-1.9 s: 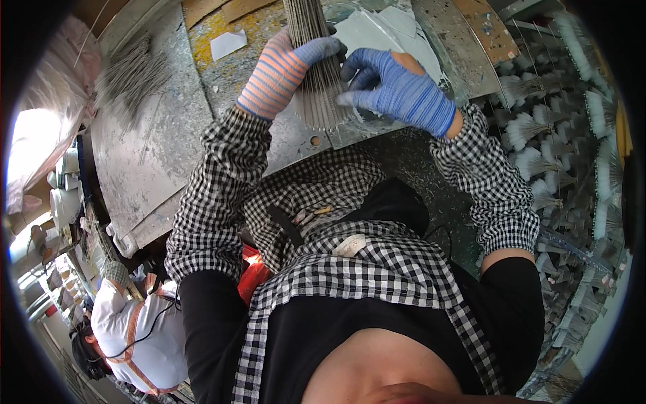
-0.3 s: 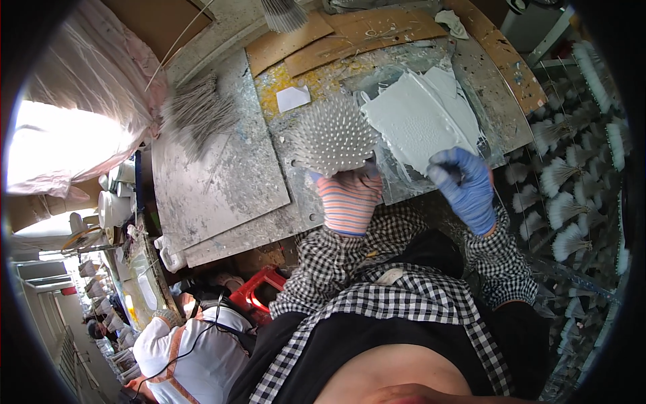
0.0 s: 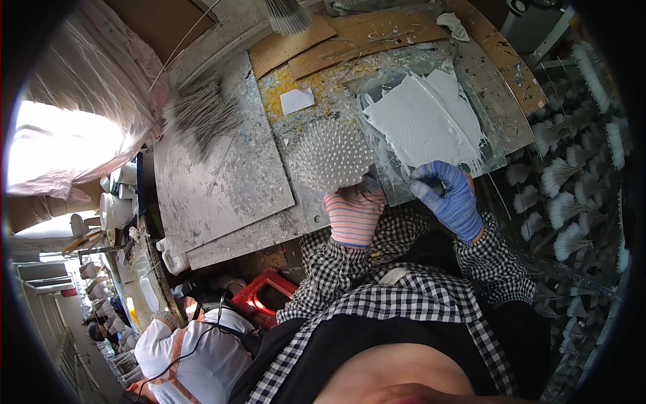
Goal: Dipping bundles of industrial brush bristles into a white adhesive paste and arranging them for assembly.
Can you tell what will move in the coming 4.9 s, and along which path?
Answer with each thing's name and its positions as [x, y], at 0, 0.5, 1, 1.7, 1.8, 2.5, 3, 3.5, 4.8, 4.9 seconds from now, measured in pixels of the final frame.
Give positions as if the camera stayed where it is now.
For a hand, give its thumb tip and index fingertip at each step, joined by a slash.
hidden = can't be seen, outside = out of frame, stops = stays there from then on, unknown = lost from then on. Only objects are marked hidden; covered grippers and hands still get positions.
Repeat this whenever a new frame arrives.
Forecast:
gray bristle bundle with yellow band: [336, 157] [328, 172] [300, 189] [356, 135] [361, 131] [441, 123] [399, 96] [331, 158] [283, 166] [283, 163]
left hand: [340, 173]/[348, 162] [317, 182]/[333, 163] [287, 174]/[290, 154] [368, 120]/[365, 104] [378, 116]/[371, 94] [425, 120]/[442, 103] [412, 113]/[405, 94] [334, 170]/[352, 154] [281, 157]/[298, 143] [283, 152]/[298, 141]
right hand: [416, 186]/[419, 179] [409, 190]/[411, 181] [396, 169]/[395, 160] [387, 168]/[389, 149] [392, 163]/[393, 144] [420, 130]/[413, 119] [416, 123]/[421, 109] [440, 163]/[440, 155] [413, 170]/[412, 161] [409, 170]/[408, 159]

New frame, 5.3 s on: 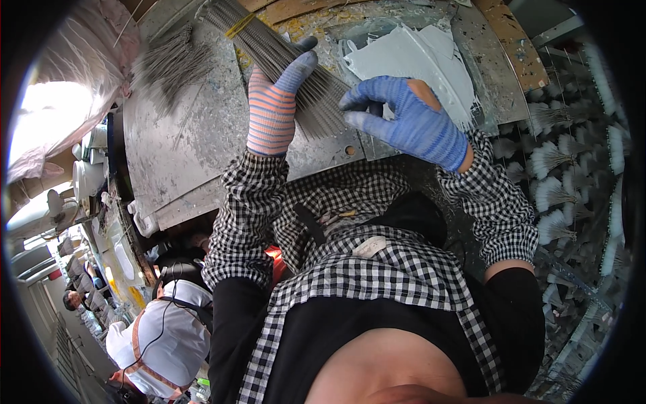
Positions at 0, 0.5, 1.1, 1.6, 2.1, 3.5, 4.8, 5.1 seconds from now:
gray bristle bundle with yellow band: [278, 61] [338, 62] [415, 69] [464, 81] [423, 53] [354, 176] [301, 121] [301, 105]
left hand: [309, 58]/[306, 48] [360, 39]/[352, 24] [431, 42]/[427, 9] [422, 72]/[432, 47] [420, 71]/[423, 39] [365, 199]/[360, 162] [289, 113]/[325, 97] [320, 120]/[330, 97]
right hand: [354, 117]/[352, 102] [360, 97]/[370, 74] [406, 74]/[411, 64] [406, 79]/[407, 69] [399, 86]/[408, 73] [343, 203]/[334, 174] [298, 89]/[267, 92] [319, 83]/[281, 72]

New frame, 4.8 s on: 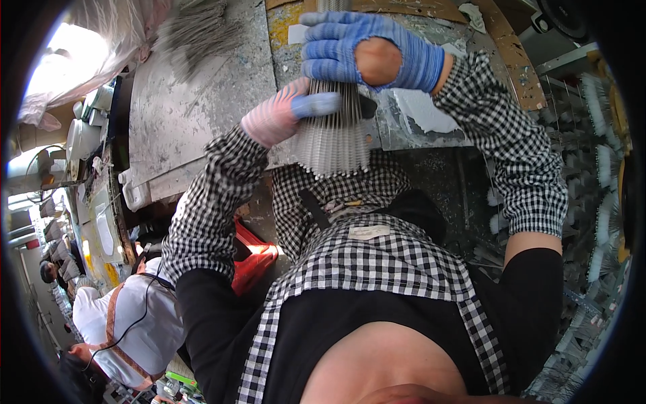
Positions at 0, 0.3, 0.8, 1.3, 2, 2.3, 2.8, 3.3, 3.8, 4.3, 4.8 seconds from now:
gray bristle bundle with yellow band: [333, 96] [332, 84] [335, 77] [340, 48] [165, 23] [152, 26] [132, 14] outside outside outside outside
left hand: [327, 83]/[356, 81] [349, 99]/[358, 84] [344, 84]/[351, 66] [358, 65]/[356, 46] [178, 7]/[178, 9] [171, 11]/[166, 12] outside outside outside outside outside
right hand: [335, 68]/[308, 62] [362, 61]/[334, 41] [365, 120]/[364, 109] [371, 100]/[373, 90] outside outside outside outside outside outside unknown

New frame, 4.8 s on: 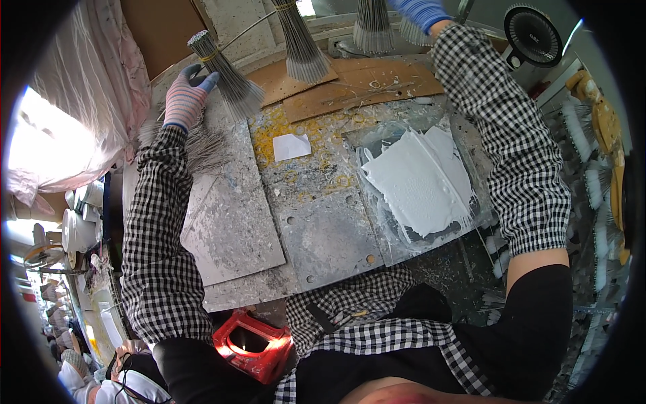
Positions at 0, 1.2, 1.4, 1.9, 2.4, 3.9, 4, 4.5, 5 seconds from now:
gray bristle bundle with yellow band: [224, 75] [226, 98] stops
untied bunch of gray bristles: hidden hidden [183, 155] [180, 157] [193, 189] [158, 234] [169, 238] [293, 216] [324, 254]
left hand: [216, 76]/[199, 69] [206, 200]/[196, 153] [197, 183]/[189, 143] [184, 177]/[175, 151] [186, 207]/[179, 179] [185, 261]/[179, 238] [212, 255]/[202, 220] [322, 220]/[303, 189] [328, 226]/[322, 206]
right hand: outside [365, 5]/outside [303, 110]/[291, 82] [192, 182]/[186, 168] [182, 166]/[179, 162] [155, 188]/[147, 164] [135, 233]/[123, 158] [221, 289]/[178, 213] [271, 292]/[236, 245]

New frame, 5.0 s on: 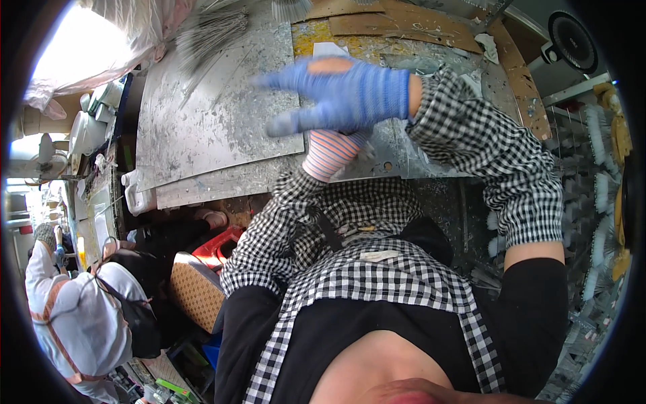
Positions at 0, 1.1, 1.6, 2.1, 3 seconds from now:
untied bunch of gray bristles: [355, 143] [364, 180] [340, 174] [338, 175] [400, 167]
left hand: [364, 120]/[362, 100] [358, 191]/[348, 146] [356, 218]/[352, 207] [271, 218]/[264, 208] [394, 233]/[383, 208]
right hand: [301, 151]/[275, 101] [359, 182]/[355, 139] [354, 219]/[352, 199] [427, 206]/[422, 188] [377, 238]/[371, 209]

